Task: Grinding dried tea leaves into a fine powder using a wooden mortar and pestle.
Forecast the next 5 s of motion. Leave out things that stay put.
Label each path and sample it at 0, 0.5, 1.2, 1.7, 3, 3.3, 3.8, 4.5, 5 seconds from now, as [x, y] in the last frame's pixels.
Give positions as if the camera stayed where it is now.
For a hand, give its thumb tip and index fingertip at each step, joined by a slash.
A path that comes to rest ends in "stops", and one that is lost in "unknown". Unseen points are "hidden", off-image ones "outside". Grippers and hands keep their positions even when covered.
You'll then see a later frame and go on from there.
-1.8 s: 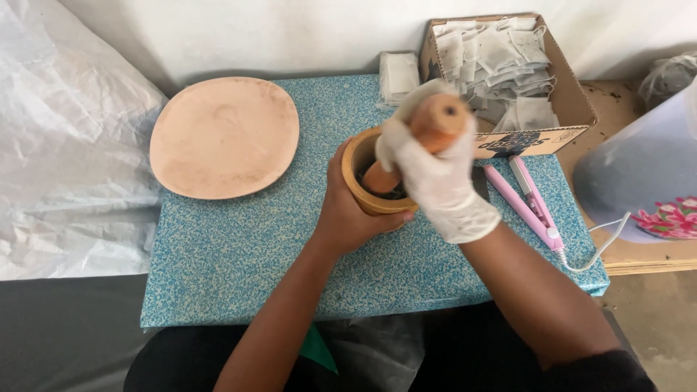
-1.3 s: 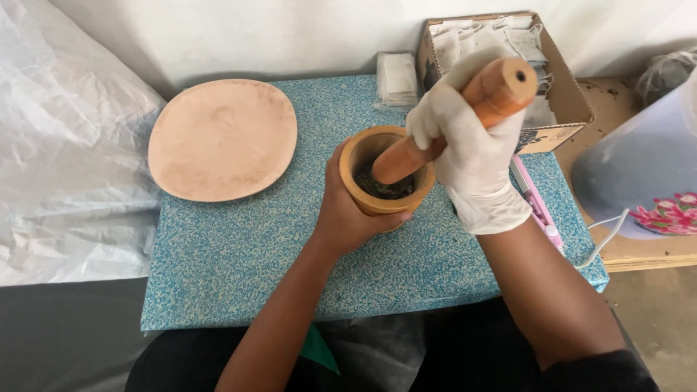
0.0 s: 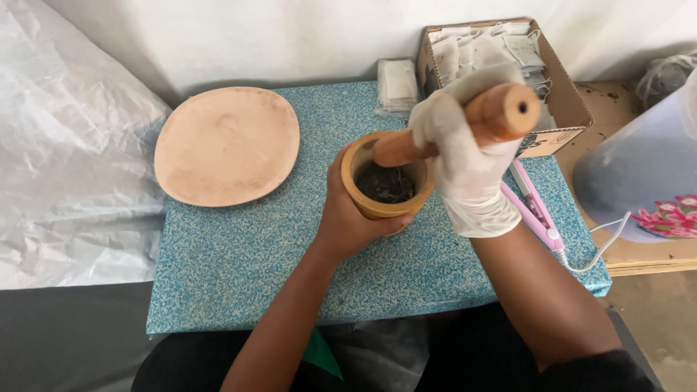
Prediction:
wooden pestle: [451, 131] [406, 144] [401, 143] [405, 141] [422, 138] [398, 145] [431, 143] stops
right hand: [432, 102]/[454, 99] [379, 116]/[388, 123] [368, 116]/[377, 123] [374, 120]/[389, 128] [395, 120]/[408, 119] [368, 130]/[380, 135] [400, 120]/[407, 114] [401, 121]/[404, 130] [403, 117]/[411, 123]

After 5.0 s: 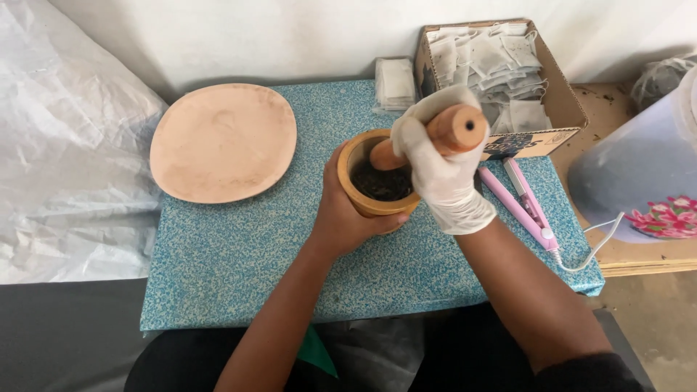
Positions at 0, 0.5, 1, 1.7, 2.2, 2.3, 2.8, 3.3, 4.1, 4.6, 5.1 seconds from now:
wooden pestle: [425, 140] [412, 140] [426, 141] [426, 134] [399, 151] [404, 145] [420, 137] [420, 138] [405, 137] [397, 146] [409, 136]
left hand: [407, 227]/[345, 142] [408, 224]/[347, 137] [402, 217]/[347, 141] [402, 218]/[347, 142] [411, 223]/[347, 138] [405, 224]/[345, 140] [403, 218]/[348, 142] [402, 218]/[348, 142] [405, 216]/[357, 139] stops
right hand: [400, 115]/[409, 121] [393, 113]/[400, 125] [399, 114]/[410, 122] [402, 108]/[412, 117] [373, 129]/[382, 137] [377, 118]/[386, 129] [398, 108]/[411, 113] [394, 121]/[406, 124] [370, 110]/[387, 115] [361, 116]/[381, 128] [374, 103]/[396, 113]

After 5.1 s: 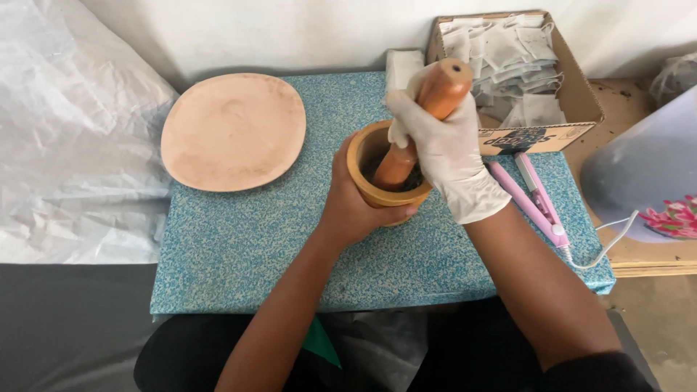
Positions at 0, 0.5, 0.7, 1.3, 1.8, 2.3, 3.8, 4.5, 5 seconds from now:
wooden pestle: [420, 126] [453, 112] [422, 124] [415, 126] [411, 129] [443, 118] [439, 115] [397, 126] [438, 116]
right hand: [386, 92]/[408, 102] [420, 73]/[441, 82] [383, 93]/[404, 119] [386, 100]/[406, 108] [379, 107]/[395, 103] [404, 93]/[423, 107] [410, 89]/[421, 92] [365, 111]/[374, 104] [400, 92]/[416, 91]

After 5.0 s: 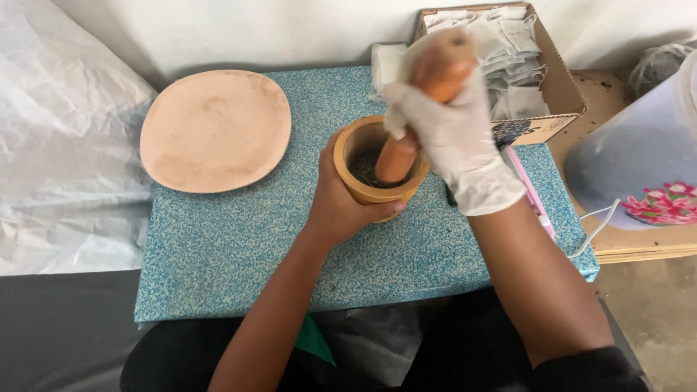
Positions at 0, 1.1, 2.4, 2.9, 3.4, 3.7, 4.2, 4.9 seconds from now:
wooden pestle: [424, 110] [409, 117] [408, 122] [402, 120] [396, 129] [403, 127] [418, 124] [428, 117]
right hand: [384, 87]/[401, 85] [378, 90]/[398, 90] [378, 95]/[394, 117] [371, 95]/[389, 103] [369, 101]/[374, 107] [375, 96]/[390, 102] [392, 90]/[403, 100] [402, 89]/[411, 94]

